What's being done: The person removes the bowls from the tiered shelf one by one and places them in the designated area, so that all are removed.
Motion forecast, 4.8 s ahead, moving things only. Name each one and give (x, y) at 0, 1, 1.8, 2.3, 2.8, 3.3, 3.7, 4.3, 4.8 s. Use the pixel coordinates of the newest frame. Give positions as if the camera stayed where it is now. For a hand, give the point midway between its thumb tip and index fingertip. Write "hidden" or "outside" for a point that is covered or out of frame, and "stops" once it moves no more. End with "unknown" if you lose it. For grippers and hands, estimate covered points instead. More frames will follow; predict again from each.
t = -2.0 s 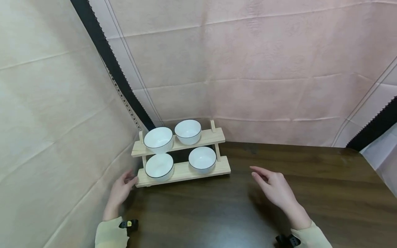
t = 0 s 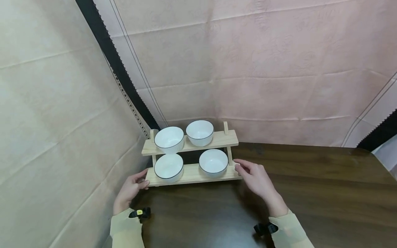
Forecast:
white bowl with dark rim: (213, 163) (213, 163) (214, 163) (214, 164) (216, 165) (223, 167) (231, 169) (249, 164) (255, 159)
right hand: (233, 163) (223, 160) (223, 161) (225, 162) (226, 162) (234, 162) (241, 163) (259, 159) (265, 156)

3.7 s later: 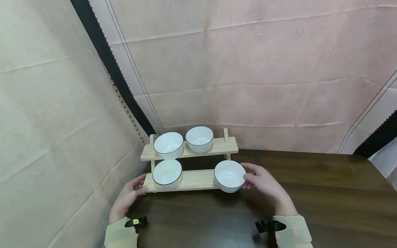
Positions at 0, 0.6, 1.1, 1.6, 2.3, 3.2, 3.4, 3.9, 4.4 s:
white bowl with dark rim: (230, 176) (248, 171) (254, 166) (258, 163) (257, 165) (256, 166) stops
right hand: (240, 170) (259, 167) (265, 164) (268, 162) (268, 164) stops

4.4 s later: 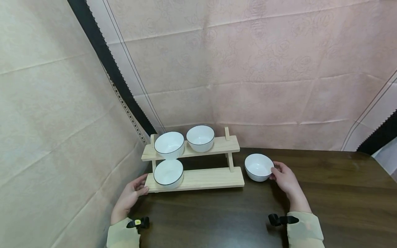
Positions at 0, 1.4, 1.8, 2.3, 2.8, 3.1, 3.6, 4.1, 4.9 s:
right hand: (271, 166) (276, 162) (275, 154) (236, 156) (198, 178) (189, 177) (180, 171) stops

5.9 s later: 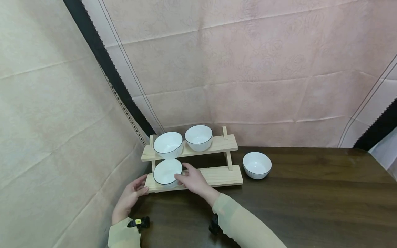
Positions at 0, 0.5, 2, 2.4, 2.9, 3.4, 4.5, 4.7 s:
white bowl with dark rim: (168, 173) (168, 173) (171, 175) (171, 176) (174, 176) (180, 175) (216, 168) (224, 169)
right hand: (177, 169) (178, 169) (182, 171) (183, 172) (185, 171) (191, 171) (227, 167) (235, 167)

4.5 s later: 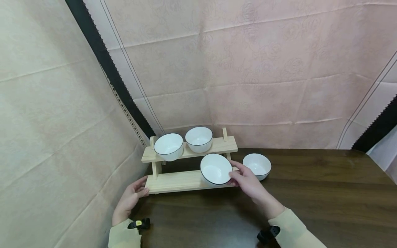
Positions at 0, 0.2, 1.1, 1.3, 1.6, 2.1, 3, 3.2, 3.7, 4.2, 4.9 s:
white bowl with dark rim: (216, 169) (224, 170) (282, 174) (290, 172) (292, 174) (293, 170) (288, 169) stops
right hand: (227, 168) (235, 168) (294, 172) (303, 171) (306, 172) (305, 167) (297, 163) stops

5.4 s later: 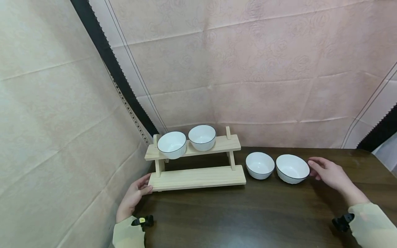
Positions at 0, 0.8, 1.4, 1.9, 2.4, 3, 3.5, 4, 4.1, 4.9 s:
left hand: (151, 180) (142, 166) (143, 150) (149, 149) stops
right hand: (307, 160) (295, 150) (251, 153) (225, 148) (215, 139) (213, 137) (212, 135) stops

